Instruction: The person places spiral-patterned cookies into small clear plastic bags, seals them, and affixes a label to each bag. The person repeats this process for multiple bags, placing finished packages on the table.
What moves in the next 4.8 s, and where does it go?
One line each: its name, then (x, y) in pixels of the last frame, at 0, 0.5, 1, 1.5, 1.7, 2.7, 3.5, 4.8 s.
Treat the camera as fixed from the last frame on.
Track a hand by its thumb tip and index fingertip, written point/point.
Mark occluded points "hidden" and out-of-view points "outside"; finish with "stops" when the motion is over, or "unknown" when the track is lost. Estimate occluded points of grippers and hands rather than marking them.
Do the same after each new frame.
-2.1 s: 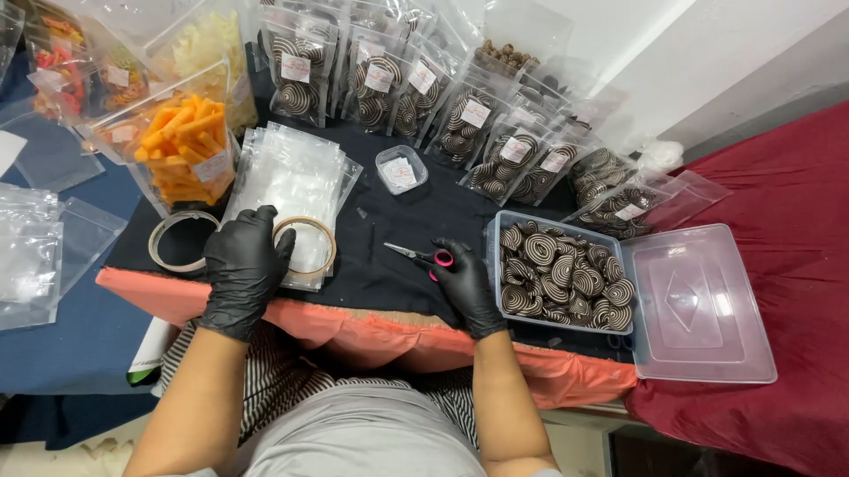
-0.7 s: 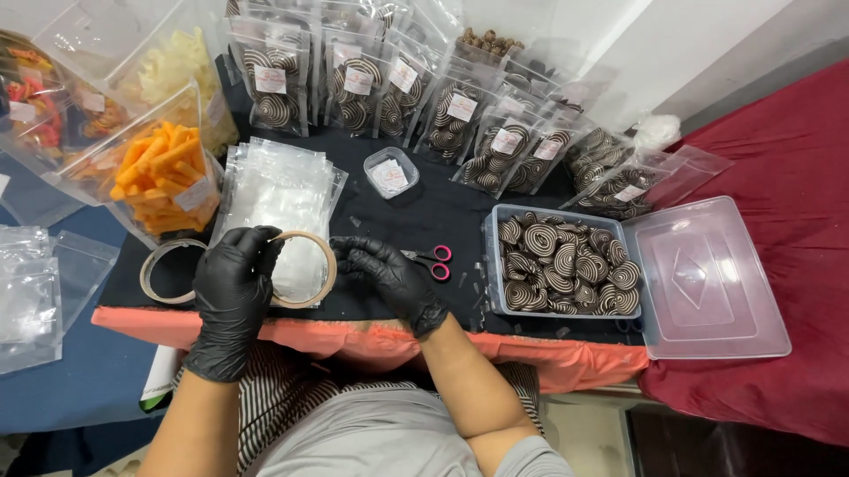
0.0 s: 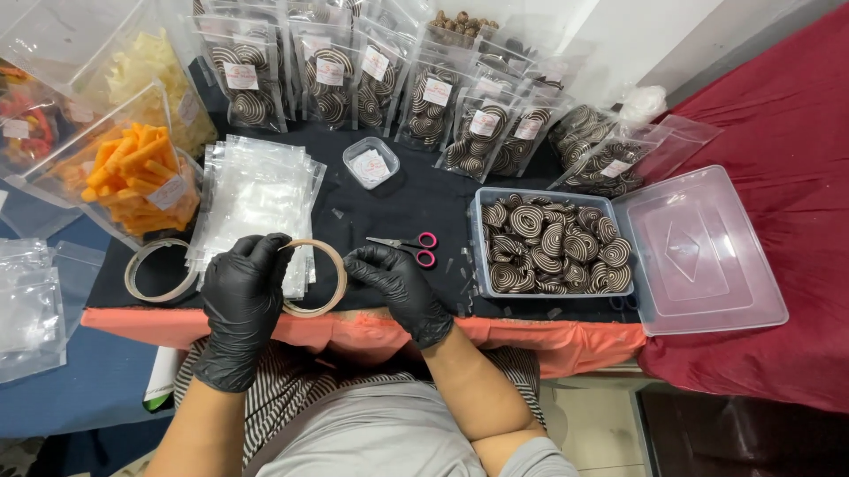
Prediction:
tan tape roll: (309, 277) (305, 265) (340, 258) (240, 252) (228, 244) (237, 247) stops
small clear zip bag: hidden hidden hidden hidden hidden (302, 187) (364, 155) (417, 232)
left hand: (286, 246)/(286, 235) (271, 267)/(288, 261) (325, 294)/(325, 275) (269, 270)/(259, 268) (256, 273)/(250, 264) (258, 274)/(251, 260) (252, 275)/(254, 262) (421, 256)/(416, 241)
right hand: (347, 257)/(347, 256) (378, 235)/(370, 239) (410, 203)/(394, 212) (389, 204)/(378, 213) (374, 220)/(365, 229) (371, 209)/(378, 195) (425, 158)/(435, 157) (424, 266)/(428, 255)

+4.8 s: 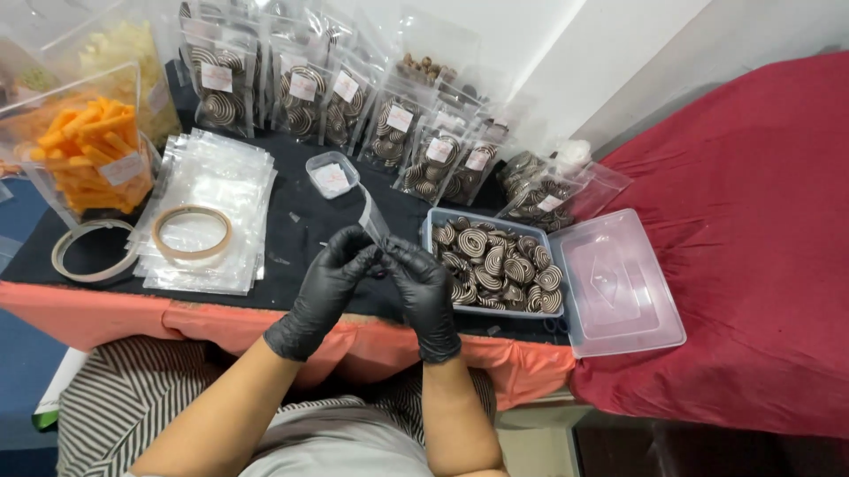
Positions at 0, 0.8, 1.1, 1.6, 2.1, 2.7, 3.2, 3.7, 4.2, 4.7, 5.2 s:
small clear zip bag: (374, 223) (379, 211) (352, 209) (339, 205) (364, 190) (388, 221) (390, 224) (385, 229) (363, 223) (386, 237) (362, 230)
left hand: (375, 249)/(372, 236) (378, 249)/(367, 231) (381, 238)/(368, 220) (383, 247)/(371, 239) (369, 264)/(362, 247) (378, 277)/(377, 259) (381, 278)/(372, 271) (370, 251)/(362, 263) (388, 281)/(378, 271) (415, 243)/(376, 215) (385, 215)/(349, 214)
right hand: (377, 256)/(382, 246) (379, 262)/(382, 234) (382, 247)/(376, 229) (388, 243)/(380, 210) (401, 252)/(414, 225) (339, 329)/(341, 317) (338, 339)/(337, 322) (367, 278)/(394, 244) (397, 266)/(391, 232) (407, 271)/(417, 246) (383, 272)/(391, 256)

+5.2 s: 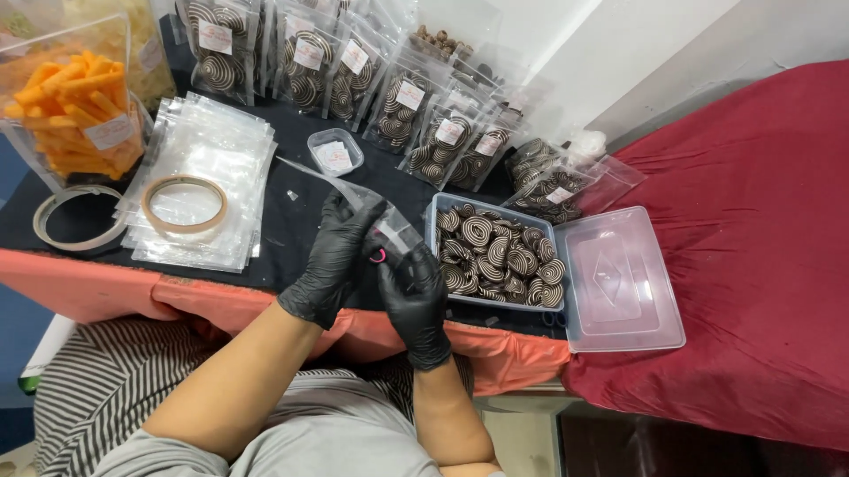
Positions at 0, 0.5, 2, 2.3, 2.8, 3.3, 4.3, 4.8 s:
small clear zip bag: (365, 209) (371, 221) (388, 238) (379, 214) (393, 222) (403, 237) (406, 242) (410, 246)
spiral cookie: hidden hidden hidden hidden hidden hidden (514, 282) (490, 267)
left hand: (389, 195)/(350, 191) (365, 167)/(325, 153) (393, 261)/(410, 232) (387, 249)/(382, 195) (403, 252)/(396, 205) (401, 272)/(413, 218) (400, 279)/(419, 216) (406, 289)/(422, 224)
right hand: (385, 255)/(394, 239) (396, 260)/(398, 243) (427, 247)/(414, 249) (528, 258)/(521, 248) (485, 280)/(502, 266) (492, 257)/(508, 236) (508, 287)/(524, 278) (495, 269)/(500, 260)

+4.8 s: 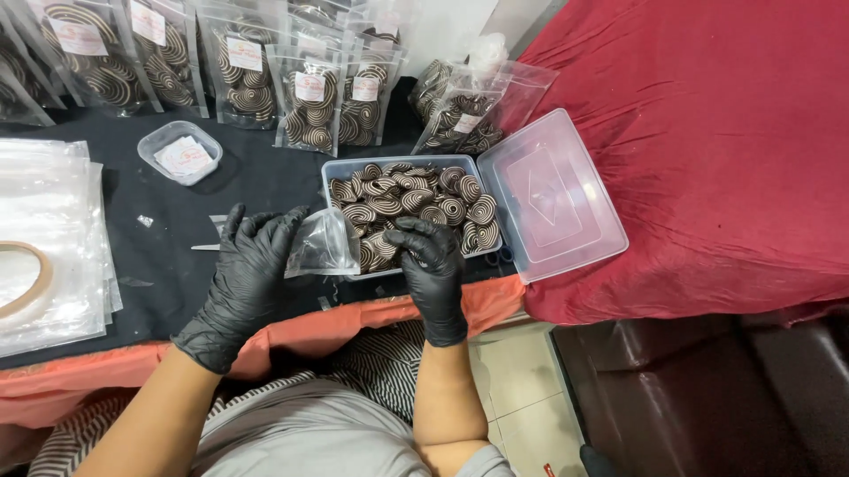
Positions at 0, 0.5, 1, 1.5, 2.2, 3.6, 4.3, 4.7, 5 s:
small clear zip bag: (299, 242) (309, 252) (296, 243) (297, 245) (294, 245) (308, 254) (312, 251) (304, 256) (312, 256)
spiral cookie: (383, 245) (321, 259) (304, 251) (305, 253) (302, 253) (295, 260) (291, 254) (285, 260) (294, 263)
spiral cookie: hidden hidden hidden (423, 241) (364, 247) (328, 247) (321, 253) (320, 255) (346, 262)
left hand: (313, 290)/(302, 214) (324, 295)/(313, 222) (302, 290)/(300, 219) (307, 289)/(302, 219) (311, 283)/(297, 218) (282, 259)/(263, 237) (283, 252)/(266, 232) (275, 255)/(258, 234) (279, 268)/(265, 237)
right hand: (392, 244)/(391, 235) (355, 253)/(349, 247) (425, 231)/(413, 217) (413, 251)/(421, 234) (373, 242)/(382, 228) (366, 252)/(373, 237) (346, 269)/(352, 248) (341, 275)/(342, 257) (377, 261)/(370, 251)

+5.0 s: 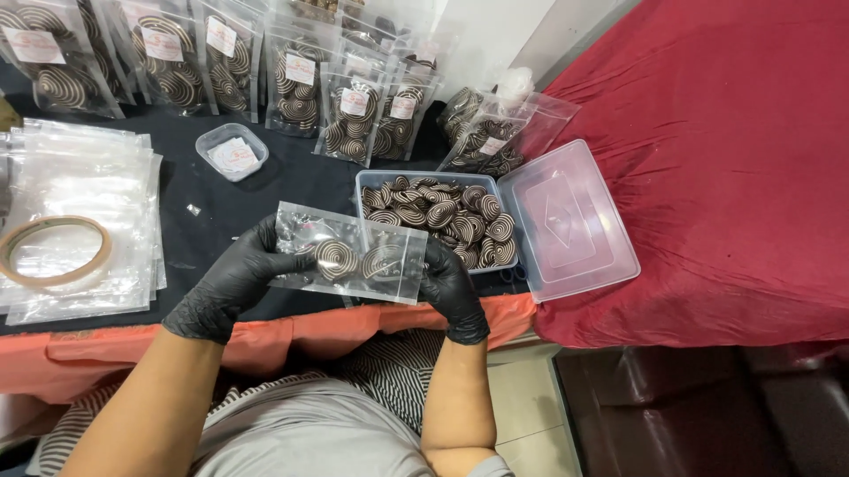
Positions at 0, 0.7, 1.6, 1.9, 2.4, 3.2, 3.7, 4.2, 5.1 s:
small clear zip bag: (350, 253) (351, 252) (347, 255) (340, 258) (326, 264) (325, 259) (305, 230) (307, 229) (330, 253)
spiral cookie: (334, 258) (328, 239) (318, 240) (309, 241) (299, 245) (301, 243) (281, 220) (280, 220) (300, 239)
spiral cookie: (381, 261) (364, 257) (353, 267) (336, 275) (319, 281) (335, 276) (495, 206) hidden hidden
spiral cookie: hidden hidden hidden hidden hidden hidden hidden (494, 230) (338, 269)
left hand: (321, 261)/(311, 233) (325, 262)/(313, 236) (312, 273)/(308, 243) (300, 262)/(295, 242) (290, 260)/(289, 243) (298, 262)/(310, 239) (277, 235)/(283, 217) (276, 233)/(283, 218) (295, 254)/(289, 241)
right hand: (409, 262)/(402, 254) (382, 267)/(390, 243) (381, 280)/(383, 261) (370, 285)/(372, 268) (359, 288)/(359, 274) (365, 276)/(364, 261) (483, 217)/(494, 194) (487, 229)/(487, 218) (368, 267)/(369, 255)

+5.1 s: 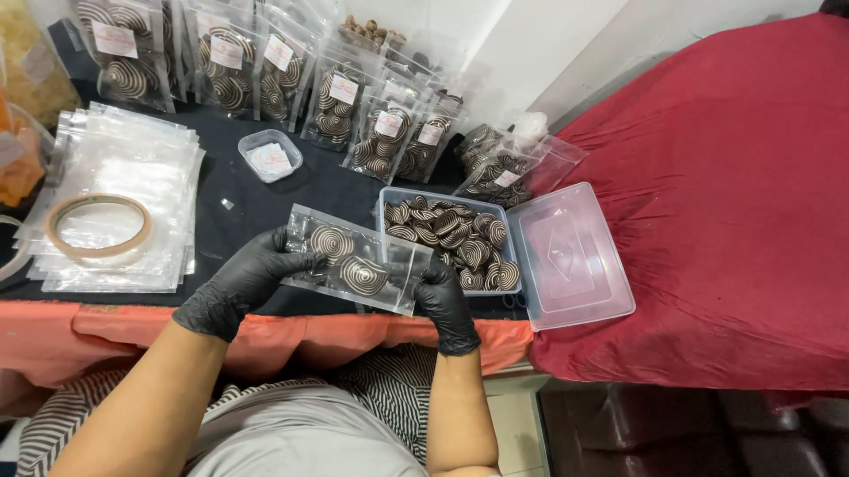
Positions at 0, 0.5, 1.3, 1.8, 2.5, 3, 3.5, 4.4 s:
small clear zip bag: (357, 260) (336, 247) (343, 240) (344, 244) (371, 268) (364, 278) (361, 302) (342, 306)
spiral cookie: (330, 244) (309, 233) (316, 227) (314, 231) (345, 253) (335, 264) (326, 307) (311, 315)
spiral cookie: (362, 276) (339, 259) (349, 252) (348, 255) (372, 280) (367, 289) (363, 312) (338, 318)
spiral cookie: hidden hidden (453, 251) (432, 257) (389, 266) (385, 270) (361, 290) (337, 296)
left hand: (325, 257)/(319, 244) (306, 243)/(315, 222) (315, 243)/(319, 223) (315, 241)/(315, 233) (345, 266)/(343, 254) (325, 243)/(344, 253) (349, 311)/(349, 309) (329, 321)/(333, 318)
right hand: (389, 277)/(392, 266) (424, 262)/(417, 250) (456, 261)/(465, 248) (438, 264)/(448, 253) (413, 270)/(418, 256) (412, 271)/(415, 264) (395, 289)/(400, 277) (373, 324)/(364, 316)

